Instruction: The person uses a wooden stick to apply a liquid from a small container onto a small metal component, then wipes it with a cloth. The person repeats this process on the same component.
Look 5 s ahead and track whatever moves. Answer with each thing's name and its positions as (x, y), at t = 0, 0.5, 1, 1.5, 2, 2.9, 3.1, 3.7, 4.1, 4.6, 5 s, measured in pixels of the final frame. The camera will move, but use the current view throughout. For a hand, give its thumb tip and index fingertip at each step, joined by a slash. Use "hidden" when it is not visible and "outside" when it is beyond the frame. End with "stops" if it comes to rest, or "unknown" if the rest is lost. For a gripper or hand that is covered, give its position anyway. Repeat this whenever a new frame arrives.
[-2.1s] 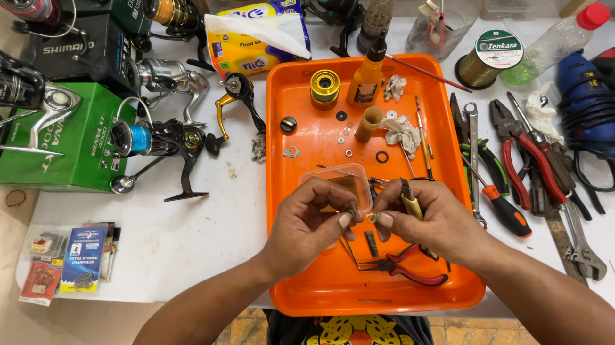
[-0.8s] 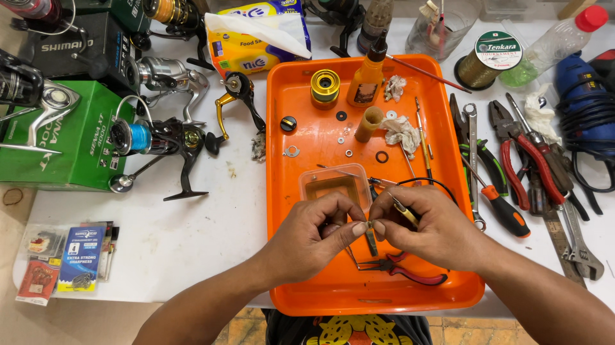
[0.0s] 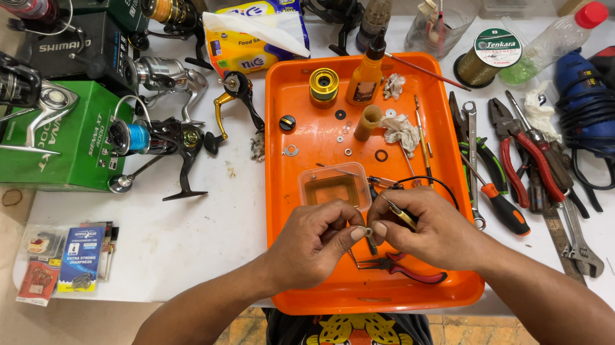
small metal bearing: (368, 231) (364, 222) (367, 228) (365, 227) (368, 231) (366, 227) (365, 225) (363, 220) (359, 209) (336, 205) (317, 203)
yellow-handled craft knife: (403, 216) (401, 218) (395, 226) (401, 222) (399, 221) (403, 215) (398, 220) (406, 213) (404, 201) (395, 192) (394, 210)
left hand: (364, 231)/(355, 236) (359, 223)/(351, 230) (365, 234)/(357, 239) (361, 225)/(352, 233) (363, 227)/(355, 236) (362, 224)/(355, 232) (360, 221)/(352, 230) (359, 221)/(351, 230) (348, 207)/(345, 217) (319, 175)/(325, 181) (289, 164)/(330, 163)
right hand: (381, 230)/(378, 238) (364, 228)/(372, 230) (372, 232)/(390, 240) (369, 227)/(373, 234) (368, 239)/(379, 239) (369, 237)/(376, 236) (366, 234)/(377, 238) (385, 220)/(385, 230) (374, 208)/(369, 210) (375, 189)/(365, 180) (371, 205)/(366, 200)

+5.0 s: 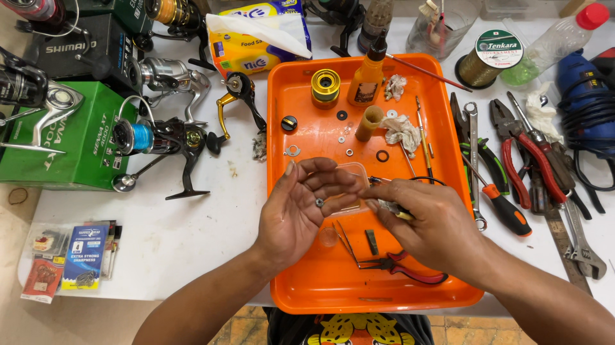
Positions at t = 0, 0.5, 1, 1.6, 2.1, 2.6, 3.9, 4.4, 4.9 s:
small metal bearing: (319, 202) (341, 204) (365, 207) (353, 204) (358, 214) (358, 216) (359, 223) stops
yellow-handled craft knife: (395, 210) (367, 235) (407, 243) (378, 214) (371, 223) (367, 222) (372, 228) (370, 230) (382, 212)
left hand: (291, 164)/(332, 163) (299, 194)/(359, 164) (359, 218)/(366, 204) (348, 208)/(354, 207) (355, 217)/(354, 221) (356, 219)/(351, 224) (358, 224)/(353, 228) stops
right hand: (372, 205)/(368, 200) (361, 228)/(348, 220) (377, 215)/(371, 210) (378, 222)/(362, 181) (379, 232)/(350, 194) (377, 235)/(347, 197) (379, 240)/(350, 201) (379, 242)/(349, 204) (386, 224)/(361, 195)

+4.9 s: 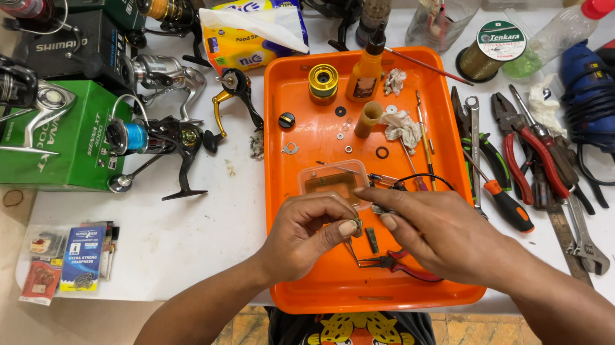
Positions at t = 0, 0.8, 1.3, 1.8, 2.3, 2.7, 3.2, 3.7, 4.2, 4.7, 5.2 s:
small metal bearing: (357, 223) (359, 233) (356, 222) (367, 236) (360, 221) (357, 213) stops
yellow-handled craft knife: (381, 210) (366, 240) (372, 233) (396, 233) (382, 221) (369, 221) stops
left hand: (353, 225)/(355, 230) (350, 231)/(362, 232) (347, 224)/(347, 230) (362, 236)/(355, 240) (358, 221)/(349, 227) (355, 215)/(349, 223) stops
right hand: (385, 222)/(360, 193) (369, 245)/(346, 206) (374, 240)/(350, 198) (373, 239)/(376, 240) (378, 231)/(359, 185) (376, 232)/(349, 193) (377, 228)/(347, 192) (377, 229)/(347, 193) (379, 222)/(347, 191) (376, 230)/(347, 190) (376, 226)/(346, 191)

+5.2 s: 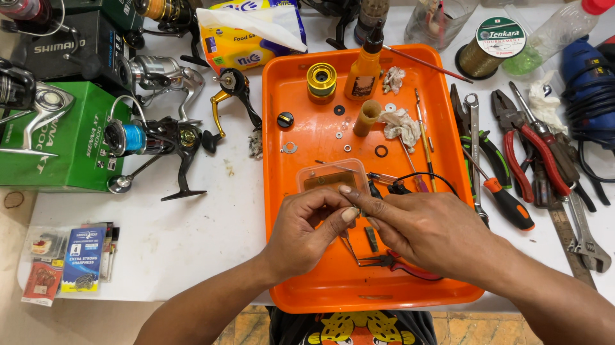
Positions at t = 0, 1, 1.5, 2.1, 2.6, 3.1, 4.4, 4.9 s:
small metal bearing: (357, 211) (365, 223) (359, 216) stops
yellow-handled craft knife: (367, 217) (396, 212) (380, 217) (369, 227) (367, 225) (367, 226) (365, 224) (368, 220)
left hand: (353, 212)/(350, 221) (360, 222)/(357, 231) (357, 218)/(355, 223) (357, 219)/(349, 228) stops
right hand: (375, 225)/(345, 191) (370, 221)/(376, 225) (370, 227)/(369, 209) (378, 238)/(364, 212) (380, 235)/(364, 213) (379, 234)/(363, 211) (379, 229)/(362, 208) (380, 227)/(364, 204)

